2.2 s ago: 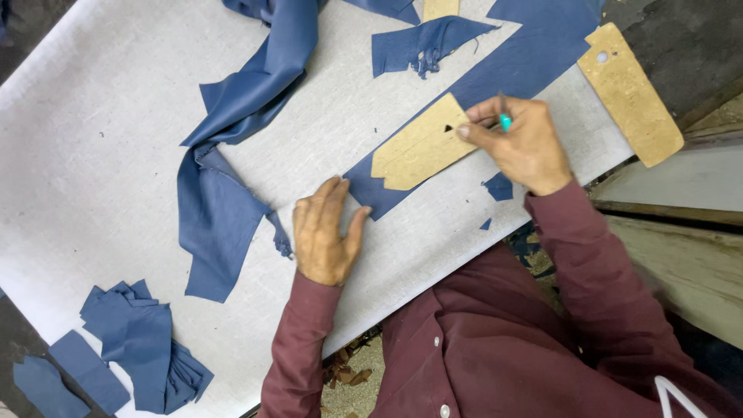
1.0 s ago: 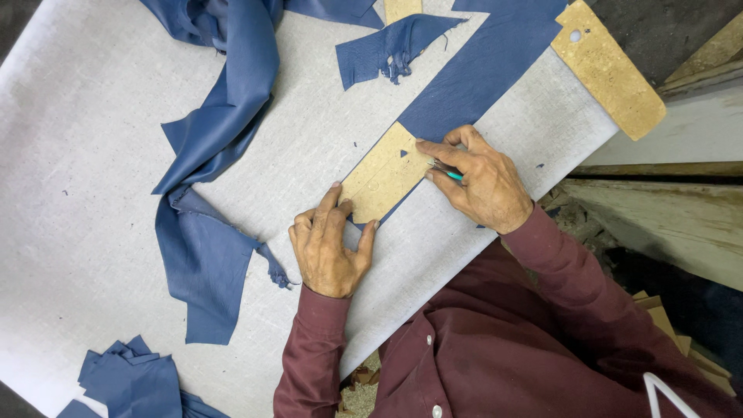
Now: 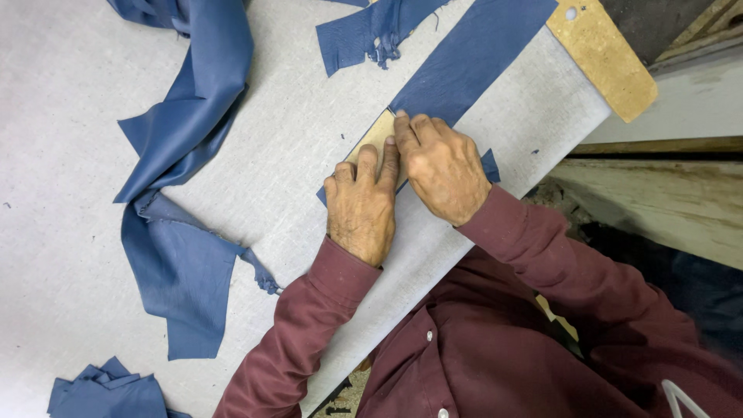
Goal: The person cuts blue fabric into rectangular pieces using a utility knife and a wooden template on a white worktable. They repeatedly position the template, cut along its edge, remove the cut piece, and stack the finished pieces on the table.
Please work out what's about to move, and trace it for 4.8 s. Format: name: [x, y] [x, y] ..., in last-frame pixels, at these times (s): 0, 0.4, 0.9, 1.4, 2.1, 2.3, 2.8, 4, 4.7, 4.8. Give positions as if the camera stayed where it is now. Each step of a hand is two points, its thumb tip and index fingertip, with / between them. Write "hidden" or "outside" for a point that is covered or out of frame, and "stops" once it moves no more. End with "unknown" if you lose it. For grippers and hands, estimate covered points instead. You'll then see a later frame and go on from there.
notched wooden template: [375, 139] [399, 153] [417, 146] [409, 153] [412, 151] [371, 135] [345, 202] [429, 124] [402, 125] [413, 192]
green utility knife: [447, 173] [458, 207] [422, 223] [387, 239] [389, 257] [445, 154] [352, 97] [444, 179] [448, 170] [468, 163]
left hand: [375, 183]/[387, 140] [368, 163]/[403, 130] [382, 146]/[424, 104] [376, 150]/[419, 98] [383, 149]/[414, 94] [392, 175]/[388, 142] [427, 197]/[397, 170] [393, 147]/[407, 87] [376, 170]/[395, 138] [393, 236]/[407, 209]
right hand: [416, 141]/[409, 114] [448, 209]/[440, 194] [384, 221]/[368, 207] [384, 241]/[380, 221] [381, 251]/[378, 233] [424, 150]/[426, 138] [347, 190]/[330, 191] [369, 203]/[357, 198] [439, 176]/[432, 156] [450, 173]/[452, 140]

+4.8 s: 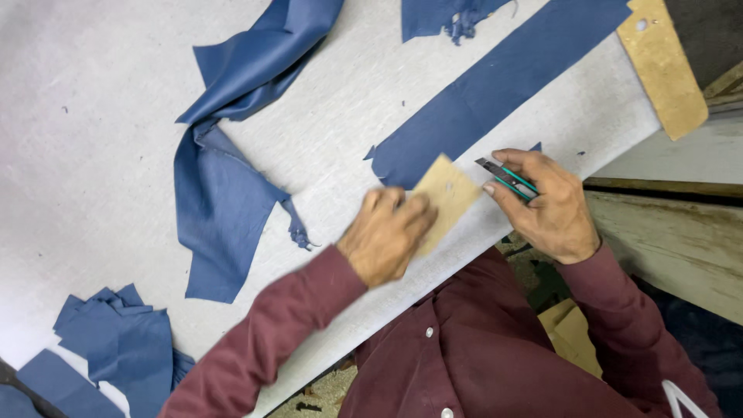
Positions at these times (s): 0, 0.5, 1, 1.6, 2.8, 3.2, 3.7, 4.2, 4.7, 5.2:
notched wooden template: [443, 197] [425, 241] [403, 257] [403, 257] [396, 252] [406, 252] [417, 269] stops
green utility knife: [509, 179] [477, 235] [441, 246] [283, 317] [425, 294] [455, 269] [536, 220] [508, 131] [492, 138] [473, 143]
short blue fabric piece: [418, 145] [428, 146] [377, 228] [258, 379] outside stops
long blue fabric strip: [528, 60] [528, 60] [528, 60] [528, 60] [528, 60] [528, 60] [513, 82] [438, 149] [352, 227] [392, 190]
left hand: [415, 236]/[436, 211] [398, 172]/[380, 159] [368, 261]/[366, 241] outside [243, 399]/[228, 390] [313, 248]/[292, 232] [455, 122]/[438, 112] [402, 189]/[388, 169] [319, 270]/[283, 250] [349, 224]/[330, 214]
right hand: [488, 185]/[497, 154] [450, 250]/[446, 203] [431, 252]/[413, 199] [277, 344]/[249, 322] [401, 292]/[396, 252] [446, 272]/[428, 233] [520, 226]/[524, 194] [489, 148]/[517, 113] [485, 150]/[491, 124] [447, 153]/[465, 137]

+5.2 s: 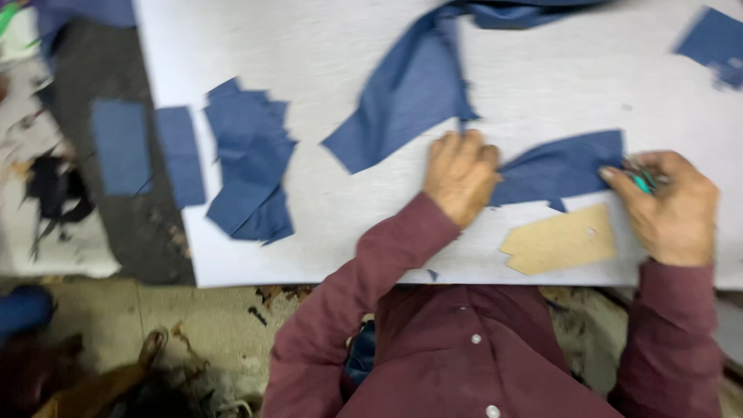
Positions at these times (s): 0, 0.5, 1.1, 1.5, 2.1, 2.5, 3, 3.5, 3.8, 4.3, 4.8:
notched wooden template: [560, 240] [560, 240] [560, 240] [560, 240] [560, 240] [590, 235] [717, 196] outside stops
green utility knife: [640, 178] [490, 166] [254, 180] [242, 202] [376, 259] [565, 278] outside outside outside outside [590, 237]
long blue fabric strip: [557, 170] [364, 223] [199, 203] [177, 232] [209, 167] [279, 156] stops
large ragged blue fabric: [424, 64] [424, 64] [424, 64] [424, 64] [424, 64] [442, 62] [565, 124] [724, 129] [728, 122] [696, 15] [593, 148]
left hand: [499, 174]/[490, 156] [326, 275]/[317, 255] [228, 242]/[205, 235] [243, 240]/[229, 234] [282, 226]/[237, 197] [390, 166]/[353, 118] [480, 190]/[483, 179] [661, 133]/[643, 123] [608, 146]/[575, 117] [556, 65]/[535, 34] [402, 171]/[389, 141]
right hand: [608, 173]/[633, 170] [466, 159]/[461, 153] [254, 188]/[228, 161] [241, 206]/[216, 190] [372, 237]/[362, 214] [553, 286]/[557, 233] outside outside outside outside [603, 227]/[587, 189]

